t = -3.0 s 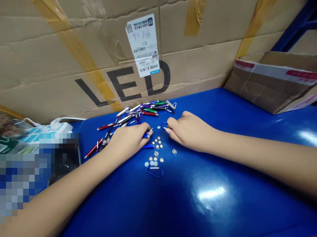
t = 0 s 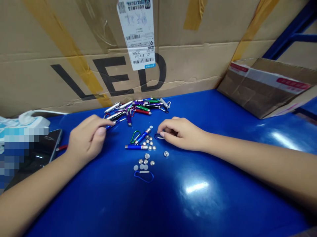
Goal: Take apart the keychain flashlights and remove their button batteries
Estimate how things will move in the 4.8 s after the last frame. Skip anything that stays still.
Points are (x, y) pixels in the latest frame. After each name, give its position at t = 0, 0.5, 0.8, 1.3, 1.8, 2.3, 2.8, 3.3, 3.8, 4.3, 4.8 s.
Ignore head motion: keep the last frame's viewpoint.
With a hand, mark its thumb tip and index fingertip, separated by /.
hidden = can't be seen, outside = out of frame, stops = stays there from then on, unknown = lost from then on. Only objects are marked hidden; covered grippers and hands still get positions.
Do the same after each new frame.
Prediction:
blue flashlight body: (136, 147) (136, 147) (136, 147) (136, 147) (143, 150) hidden hidden hidden (139, 155) (141, 144) (146, 148)
left hand: (105, 127)/(114, 126) (57, 117)/(78, 118) (49, 111)/(69, 110) (65, 112)/(86, 116) (152, 149)/(150, 147) (150, 154)/(148, 153) (148, 152)/(148, 153) (148, 153)/(142, 155) (144, 159)/(147, 155) (143, 146)/(145, 145) (145, 152)/(149, 147)
right hand: (161, 134)/(159, 134) (162, 134)/(159, 135) (162, 135)/(160, 136) (161, 135)/(159, 135) (161, 138)/(159, 139) (160, 152)/(167, 149) (157, 148)/(166, 149) (158, 151)/(163, 148) (158, 149)/(160, 147) (155, 153)/(157, 149) (157, 148)/(158, 149)

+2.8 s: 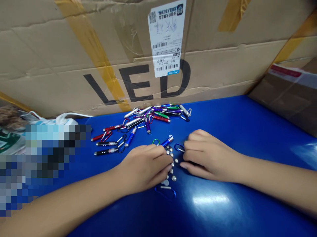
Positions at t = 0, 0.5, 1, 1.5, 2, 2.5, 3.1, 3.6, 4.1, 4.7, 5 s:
blue flashlight body: hidden hidden (161, 168) (164, 157) (170, 162) (166, 162) (170, 165) (163, 157) (169, 159) (167, 166) (168, 160)
silver button battery: (174, 163) (174, 163) (174, 163) (174, 163) hidden hidden hidden (173, 164) (182, 158) (176, 170) hidden
left hand: (170, 165)/(168, 165) (170, 167)/(163, 167) (166, 173)/(168, 168) (165, 158)/(167, 158) (168, 166)/(173, 161) (170, 167)/(175, 165) (170, 169)/(175, 165) (166, 161)/(168, 156) (169, 164)/(173, 160) (172, 171)/(175, 167) (170, 162)/(174, 159)
right hand: (181, 163)/(190, 163) (182, 166)/(186, 163) (182, 164)/(183, 160) (178, 167)/(179, 162) (180, 162)/(181, 163) (177, 170)/(180, 169) (189, 162)/(191, 159) (175, 166)/(172, 163) (183, 159)/(181, 157) (181, 178)/(177, 171) (186, 161)/(183, 158)

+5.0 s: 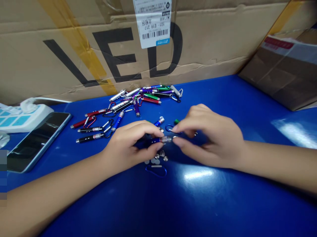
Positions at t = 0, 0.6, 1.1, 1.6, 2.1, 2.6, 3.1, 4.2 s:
blue flashlight body: (158, 140) (155, 130) (156, 132) (156, 133) (154, 134) (154, 133) (150, 119) (151, 130)
silver button battery: (162, 135) (162, 135) (165, 133) (169, 132) (163, 132) hidden hidden hidden
left hand: (159, 141)/(163, 138) (158, 134)/(161, 127) (158, 135)/(163, 130) (158, 136)/(164, 131) (159, 137)/(165, 133) (158, 136)/(165, 131) (149, 123)/(152, 117) (157, 133)/(163, 128)
right hand: (175, 137)/(172, 134) (165, 139)/(165, 141) (167, 135)/(170, 140) (171, 135)/(170, 138) (165, 130)/(166, 133) (178, 135)/(167, 138) (159, 140)/(158, 139) (169, 127)/(165, 128)

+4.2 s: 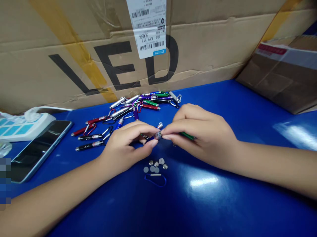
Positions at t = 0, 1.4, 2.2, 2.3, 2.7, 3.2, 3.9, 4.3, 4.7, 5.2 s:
blue flashlight body: (150, 138) (153, 140) (152, 143) (151, 142) (161, 145) (159, 145) (159, 144) (164, 146) (161, 144) (154, 139)
silver flashlight end cap: hidden (174, 146) (168, 140) (168, 140) (168, 146) (169, 145) (169, 144) (168, 146) (168, 144) (167, 138)
left hand: (156, 141)/(161, 136) (157, 142)/(163, 136) (157, 145)/(165, 139) (157, 145)/(166, 138) (158, 148)/(164, 149) (155, 145)/(170, 142) (155, 145)/(165, 142) (157, 149)/(162, 150) (155, 145)/(164, 142) (152, 140)/(159, 136)
right hand: (166, 135)/(162, 135) (177, 146)/(178, 148) (173, 141)/(173, 143) (173, 142)/(174, 144) (174, 148)/(177, 153) (166, 149)/(176, 147) (168, 147)/(183, 156) (166, 140)/(174, 174) (167, 139)/(179, 155) (169, 142)/(160, 141)

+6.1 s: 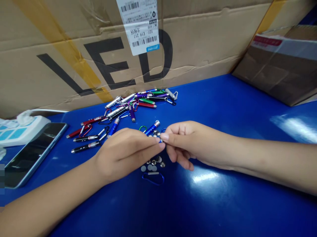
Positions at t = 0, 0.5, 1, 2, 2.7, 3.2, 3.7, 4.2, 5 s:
blue flashlight body: (159, 140) (149, 134) (152, 133) (150, 139) (147, 133) (151, 140) (151, 138) (141, 131) (151, 138)
blue carabiner clip: (166, 131) (166, 131) (166, 131) (166, 131) (166, 131) (166, 131) (166, 131) (160, 137) (166, 125)
silver flashlight end cap: (163, 133) (164, 132) (165, 131) (167, 137) (162, 130) (165, 139) (165, 137) (149, 121) (163, 136)
left hand: (155, 150)/(164, 146) (150, 139)/(151, 132) (148, 133)/(149, 143) (152, 145)/(150, 138) (146, 135)/(148, 132) (151, 144)/(154, 138) (150, 142)/(151, 138) (152, 136)/(143, 139) (154, 143)/(142, 147)
right hand: (159, 136)/(171, 152) (162, 129)/(170, 143) (162, 129)/(173, 140) (162, 134)/(171, 143) (170, 134)/(172, 131) (170, 131)/(172, 131) (168, 127)/(159, 121) (160, 140)/(156, 141) (171, 128)/(173, 124)

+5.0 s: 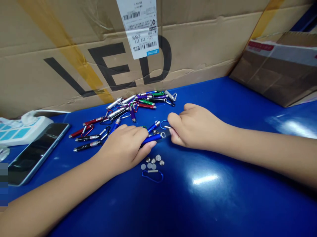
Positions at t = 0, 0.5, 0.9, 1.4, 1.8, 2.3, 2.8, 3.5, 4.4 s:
blue flashlight body: (152, 138) (152, 141) (154, 141) (152, 131) (145, 138) (144, 140) (145, 142) hidden (146, 145)
blue carabiner clip: (165, 125) (165, 124) (163, 128) (162, 122) (166, 133) (163, 135) (164, 136) (161, 137) (164, 141)
silver flashlight end cap: (162, 135) (162, 134) (164, 136) (159, 125) (160, 134) (157, 137) (156, 140) hidden (159, 143)
left hand: (155, 141)/(142, 146) (156, 144)/(144, 154) (157, 144)/(146, 157) (154, 137)/(145, 153) (152, 139)/(142, 147) (149, 140)/(139, 148) (155, 143)/(154, 133) (155, 143)/(157, 142) (147, 133)/(147, 133)
right hand: (170, 128)/(173, 124) (169, 129)/(171, 125) (168, 132)/(170, 128) (166, 126)/(168, 123) (170, 135)/(176, 132) (168, 139)/(166, 134) (165, 133)/(164, 133) (160, 135)/(164, 141) (169, 145)/(169, 146)

